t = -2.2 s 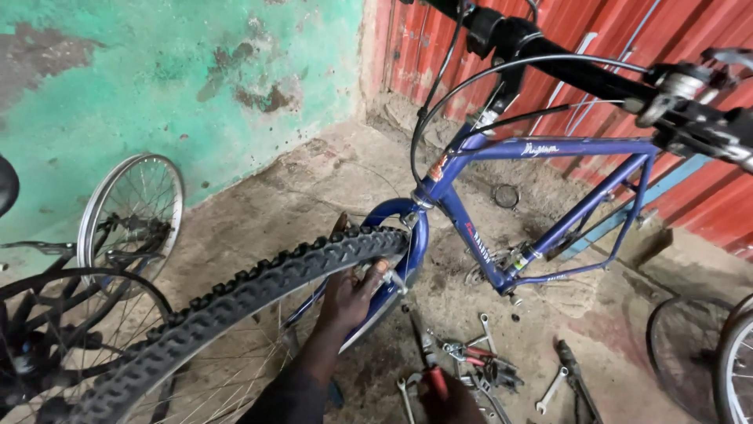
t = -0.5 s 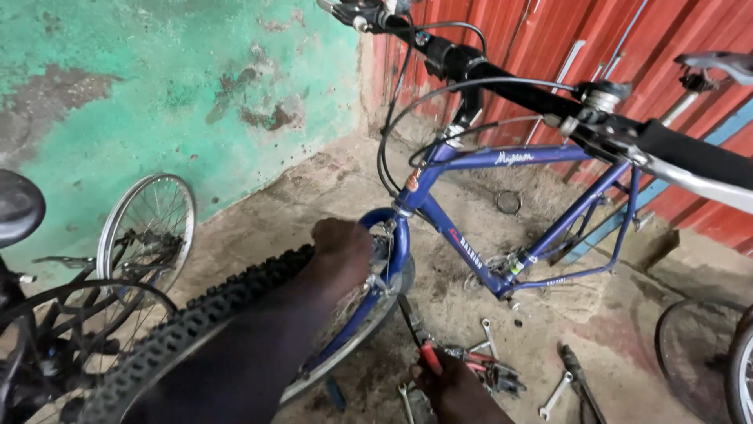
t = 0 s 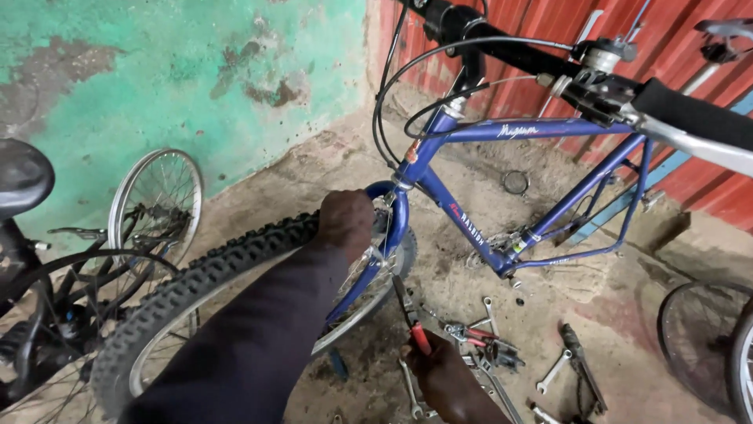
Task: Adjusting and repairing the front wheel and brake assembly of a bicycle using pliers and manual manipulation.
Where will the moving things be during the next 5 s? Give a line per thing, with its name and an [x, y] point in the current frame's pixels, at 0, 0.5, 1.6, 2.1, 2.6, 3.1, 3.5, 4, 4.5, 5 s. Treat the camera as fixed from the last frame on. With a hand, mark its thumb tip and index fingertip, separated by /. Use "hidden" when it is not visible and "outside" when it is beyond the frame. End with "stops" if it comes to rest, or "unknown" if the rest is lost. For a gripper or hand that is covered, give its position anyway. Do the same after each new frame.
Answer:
left hand: [357, 217]/[356, 225] [359, 208]/[359, 219] [354, 217]/[352, 220] [355, 268]/[345, 257] [353, 248]/[347, 235] [353, 241]/[353, 239] [349, 250]/[327, 243] [362, 253]/[323, 231] [353, 249]/[348, 237] [358, 243]/[354, 244]

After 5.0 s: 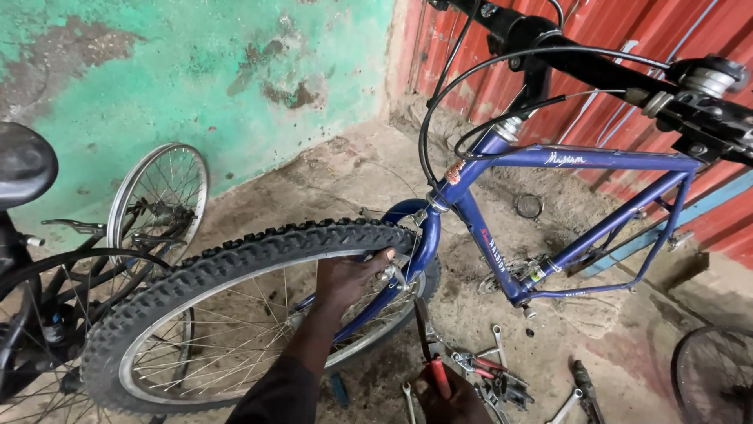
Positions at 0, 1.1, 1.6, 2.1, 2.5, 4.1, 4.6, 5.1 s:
red-handled pliers: [433, 353] [434, 362] [436, 361] [428, 367] [425, 366] [448, 357] stops
silver L-shaped socket wrench: hidden hidden hidden hidden hidden outside outside [372, 362]
left hand: [386, 257]/[379, 257] [386, 262]/[354, 214] [386, 260]/[362, 218] [388, 261]/[363, 218] [390, 259]/[366, 218] [381, 259]/[367, 239] [387, 253]/[372, 232] [386, 253]/[376, 242]
right hand: [419, 390]/[421, 383] [427, 399]/[426, 386] [426, 396]/[432, 390] [424, 402]/[411, 397] [422, 394]/[414, 384] unknown

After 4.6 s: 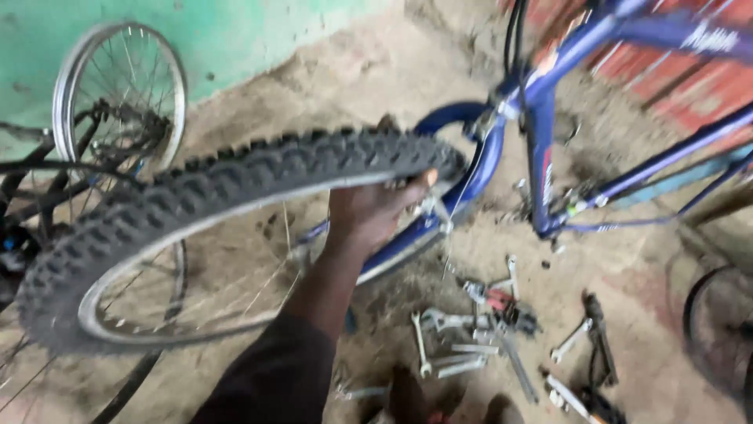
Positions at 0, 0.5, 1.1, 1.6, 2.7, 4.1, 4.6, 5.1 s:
silver L-shaped socket wrench: [364, 392] [404, 318] [451, 233] [447, 217] [450, 227] [446, 220] [451, 239] [449, 224]
left hand: [433, 178]/[409, 148] [435, 178]/[416, 162] [434, 158]/[406, 188] [430, 161]/[405, 162] [430, 161]/[414, 161] [439, 174]/[414, 166] [438, 174]/[408, 166] [437, 169]/[417, 161]

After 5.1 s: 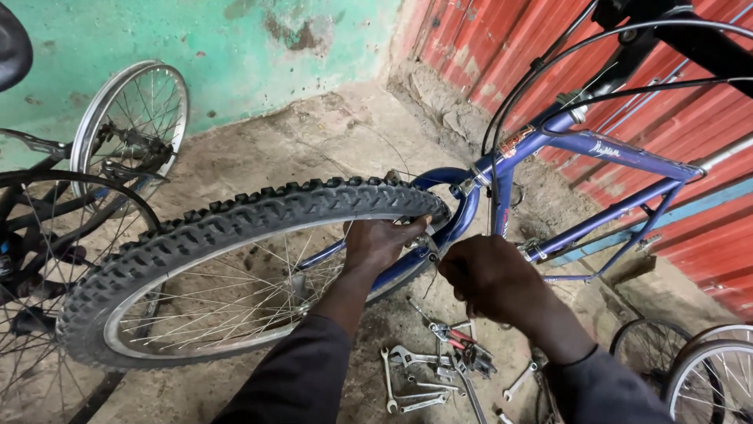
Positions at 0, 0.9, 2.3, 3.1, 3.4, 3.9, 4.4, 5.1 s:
silver L-shaped socket wrench: [438, 261] [474, 294] [465, 282] [439, 249] [444, 282] [390, 306] [487, 240] [465, 221]
left hand: [430, 217]/[411, 209] [434, 218]/[402, 213] [430, 219]/[415, 215] [435, 211]/[410, 212] [437, 216]/[395, 195] [431, 216]/[397, 222] [430, 211]/[405, 241] [435, 200]/[408, 225]
right hand: [445, 294]/[459, 294] [475, 280]/[452, 281] [459, 266]/[449, 273] [450, 258]/[458, 266] [433, 284]/[441, 292] [404, 291]/[396, 308] [506, 225]/[479, 231] [476, 198]/[460, 220]

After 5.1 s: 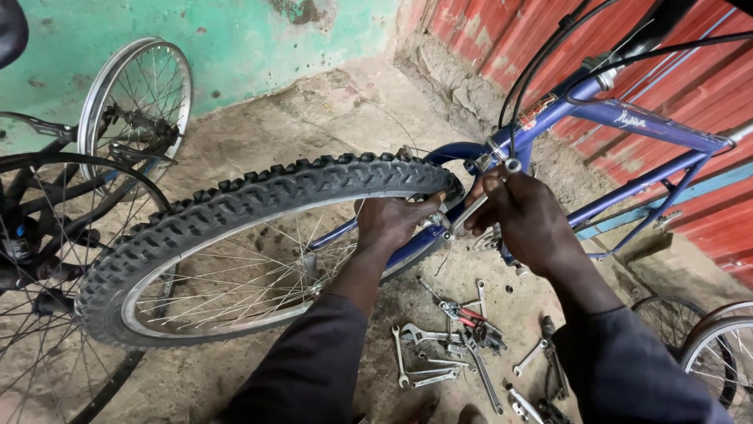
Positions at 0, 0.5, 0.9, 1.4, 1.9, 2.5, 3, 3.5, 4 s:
silver L-shaped socket wrench: [479, 203] [482, 267] [439, 281] [420, 256] [449, 273] [450, 229] [449, 233] [439, 248] [496, 264]
left hand: [446, 182]/[417, 208] [446, 204]/[410, 196] [444, 205]/[417, 198] [447, 204]/[419, 194] [446, 203]/[422, 191] [445, 199]/[422, 198] [447, 199]/[409, 184] [448, 201]/[407, 209] [443, 205]/[409, 186]
right hand: [490, 179]/[473, 202] [500, 273]/[491, 268] [422, 301]/[433, 293] [400, 264]/[383, 274] [457, 282]/[437, 280] [467, 238]/[465, 230] [448, 260]/[457, 254] [440, 253]/[418, 249] [488, 267]/[457, 268]

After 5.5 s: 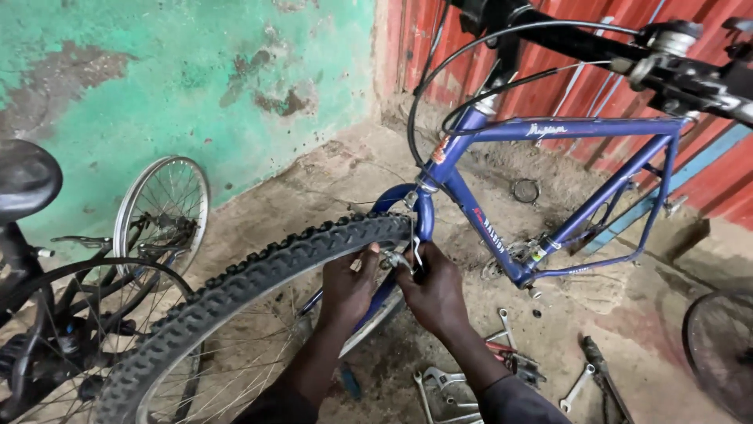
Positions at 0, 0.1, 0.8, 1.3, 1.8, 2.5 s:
silver L-shaped socket wrench: [416, 253] [417, 252] [419, 253] [421, 255] [442, 210] [438, 200]
left hand: [374, 251]/[371, 245] [376, 248]/[375, 249] [379, 283]/[349, 260] [263, 308]/[244, 269] [318, 342]/[280, 312] [310, 368]/[285, 316]
right hand: [402, 267]/[407, 267] [403, 267]/[407, 266] [402, 271]/[410, 269] [406, 268]/[414, 262] [426, 216]/[425, 206] [413, 208]/[412, 213]

